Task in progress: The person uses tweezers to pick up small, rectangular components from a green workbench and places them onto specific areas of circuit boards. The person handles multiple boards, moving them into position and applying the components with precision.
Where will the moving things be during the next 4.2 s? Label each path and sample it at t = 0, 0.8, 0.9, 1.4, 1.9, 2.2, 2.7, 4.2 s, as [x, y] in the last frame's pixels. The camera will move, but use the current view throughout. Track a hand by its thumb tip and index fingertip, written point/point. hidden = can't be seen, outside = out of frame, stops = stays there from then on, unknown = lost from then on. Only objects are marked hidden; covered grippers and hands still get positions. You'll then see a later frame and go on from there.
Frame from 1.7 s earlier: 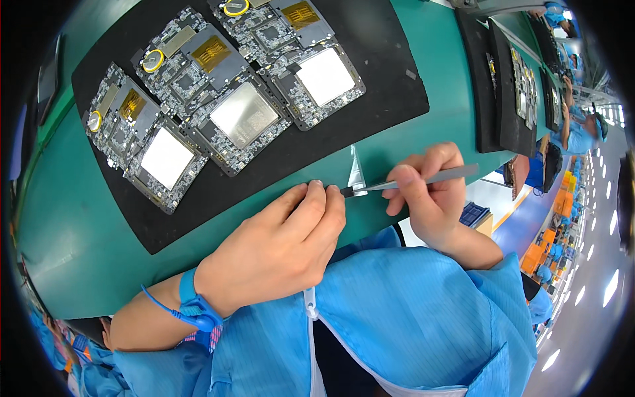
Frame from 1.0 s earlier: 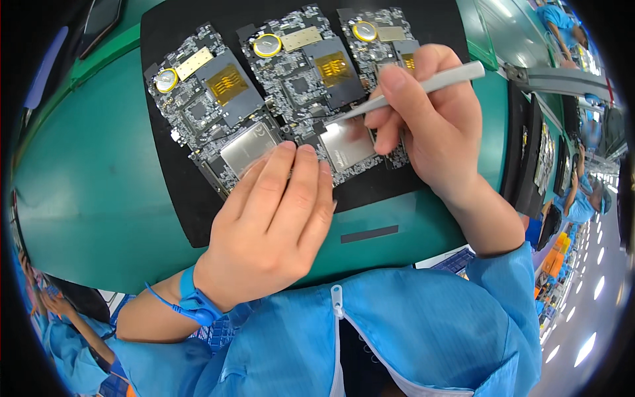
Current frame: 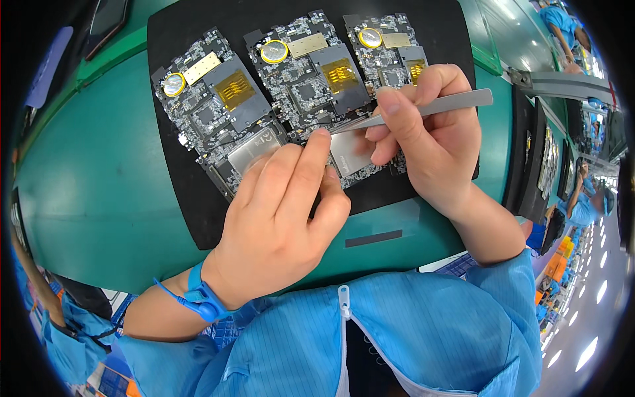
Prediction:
metal tweezers: [417, 111] [418, 144] [414, 146] [467, 131] [452, 228] [452, 231] [454, 235] [312, 100]
small black adhesive pad: hidden hidden hidden hidden [394, 229] [393, 228] [397, 230] [241, 149]
left hand: [312, 197]/[323, 174] [316, 205]/[330, 173] [316, 205]/[331, 173] [319, 202]/[335, 174] [360, 269]/[380, 249] [360, 269]/[377, 249] [362, 268]/[380, 247] [252, 215]/[257, 184]
right hand: [387, 98]/[415, 96] [372, 131]/[408, 128] [365, 135]/[402, 130] [457, 114]/[478, 111] [443, 219]/[459, 219] [442, 222]/[457, 221] [451, 223]/[467, 224] [281, 88]/[315, 77]

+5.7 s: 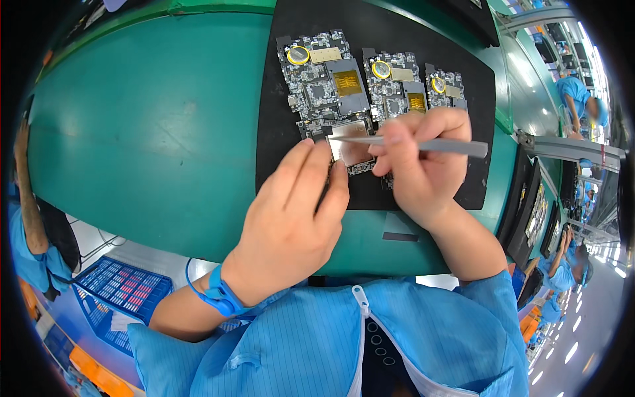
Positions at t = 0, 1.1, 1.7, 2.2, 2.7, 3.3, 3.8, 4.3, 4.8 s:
metal tweezers: [412, 144] [536, 219] [536, 240] [553, 232] [497, 38] [514, 160] [508, 223] [449, 252] [449, 250]
black foam tray with three circuit boards: [389, 114] [501, 201] [515, 208] [528, 214] stops
black foam tray with three circuit boards: hidden outside outside outside outside [390, 83] [387, 99] [368, 100] [368, 100]
left hand: [326, 202]/[336, 168] [439, 204]/[429, 179] [504, 200]/[491, 180] [508, 146]/[481, 114] outside [292, 97]/[286, 96] [288, 118]/[269, 73] [368, 264]/[393, 246] [372, 266]/[393, 248]
right hand: [385, 130]/[414, 122] [522, 227]/[526, 212] [527, 239]/[529, 236] [544, 231]/[549, 222] [485, 23]/[481, 38] [497, 156]/[491, 148] [524, 206]/[508, 193] [454, 242]/[454, 247] [450, 241]/[454, 244]

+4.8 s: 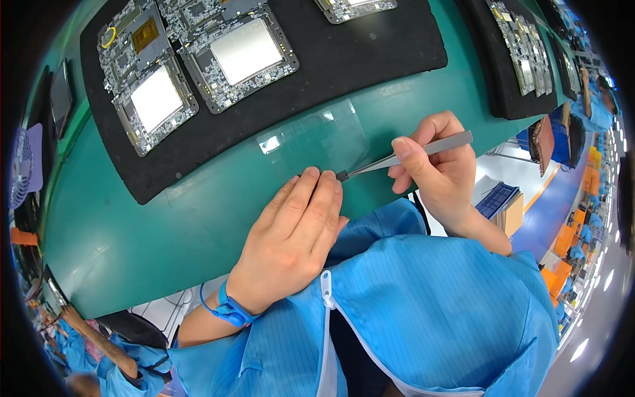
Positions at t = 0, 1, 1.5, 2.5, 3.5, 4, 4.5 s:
metal tweezers: [411, 155] [446, 36] outside outside outside [405, 157] [402, 162]
small black adhesive pad: [342, 176] [382, 50] outside hidden outside hidden hidden
left hand: [329, 220]/[334, 191] [327, 208]/[337, 165] [336, 63]/[344, 17] [340, 50]/[343, 14] [342, 82]/[349, 35] [296, 220]/[310, 198] [296, 217]/[314, 195]
right hand: [400, 144]/[416, 142] [471, 20]/[461, 28] outside outside outside [396, 152]/[404, 152] [388, 160]/[399, 158]

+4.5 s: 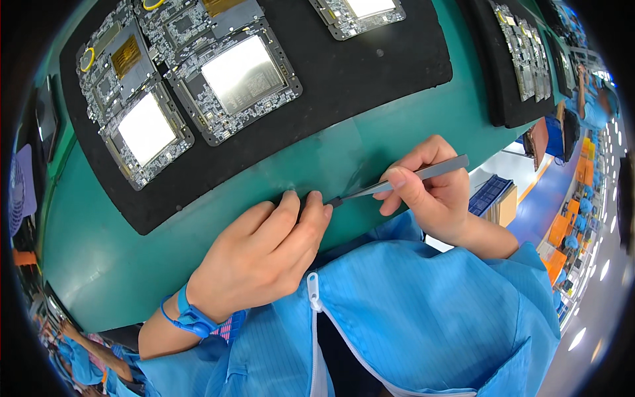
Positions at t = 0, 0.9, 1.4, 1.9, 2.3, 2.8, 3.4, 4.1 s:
metal tweezers: [407, 180] outside outside [320, 5] [330, 64] [391, 76] [403, 189] [412, 201]
small black adhesive pad: [335, 201] [220, 71] stops
left hand: [301, 234]/[319, 212] [233, 132]/[224, 96] [237, 131]/[228, 95] [237, 134]/[229, 96] [233, 149]/[232, 110] [261, 192]/[264, 169] [302, 241]/[316, 216] [306, 237]/[315, 212]
right hand: [393, 178]/[404, 174] outside outside outside [280, 65]/[294, 63] [388, 64]/[400, 60] [396, 183]/[403, 178] [420, 188]/[432, 172]

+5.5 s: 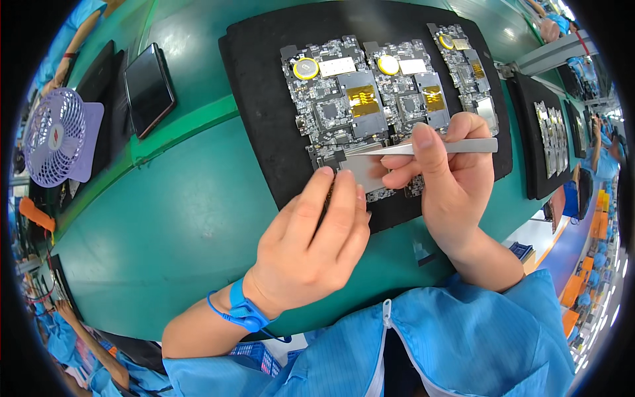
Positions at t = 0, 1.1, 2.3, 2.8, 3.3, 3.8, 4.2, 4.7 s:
metal tweezers: [425, 149] [421, 163] hidden [557, 157] [537, 183] [504, 220] [477, 237] [474, 237]
black foam tray with three circuit boards: [382, 109] [382, 109] [381, 104] [489, 152] [547, 128] [558, 140] stops
left hand: [349, 212]/[354, 194] [342, 215]/[351, 190] [278, 205]/[247, 177] [479, 237]/[450, 228] [549, 177]/[540, 150] [405, 280]/[416, 263] [401, 273]/[417, 260] [407, 272]/[421, 260]
right hand: [424, 134]/[442, 132] [407, 156]/[434, 152] [505, 119]/[492, 109] [548, 161]/[549, 137] [576, 146]/[579, 142] [533, 198]/[506, 212] [470, 234]/[468, 233] [468, 236]/[465, 234]

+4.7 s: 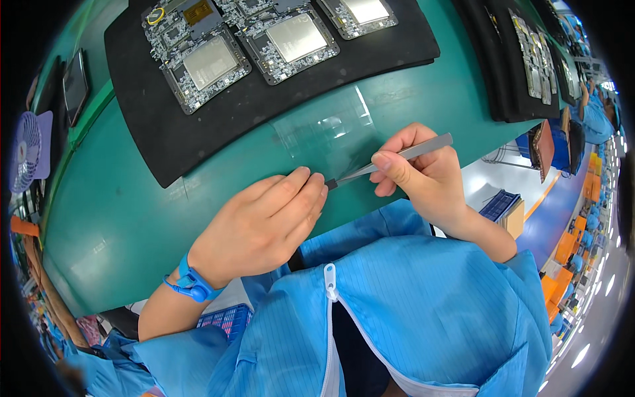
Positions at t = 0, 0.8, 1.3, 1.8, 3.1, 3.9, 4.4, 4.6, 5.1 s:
metal tweezers: [395, 160] outside outside outside [445, 86] [392, 174] [392, 174] [392, 176] outside
small black adhesive pad: [331, 184] outside [342, 3] hidden hidden hidden hidden hidden hidden
small black adhesive pad: hidden hidden hidden hidden hidden [325, 193] [326, 192] [323, 194] [277, 28]
left hand: [308, 209]/[319, 193] [339, 68]/[351, 33] [343, 61]/[348, 32] [342, 55]/[345, 35] [313, 195]/[323, 177] [300, 213]/[309, 198] [302, 213]/[310, 197] [299, 213]/[307, 199] [267, 100]/[272, 59]
right hand: [380, 157]/[383, 157] outside outside outside [441, 72]/[443, 71] [374, 178]/[393, 163] [377, 178]/[393, 164] [379, 177]/[398, 158] outside

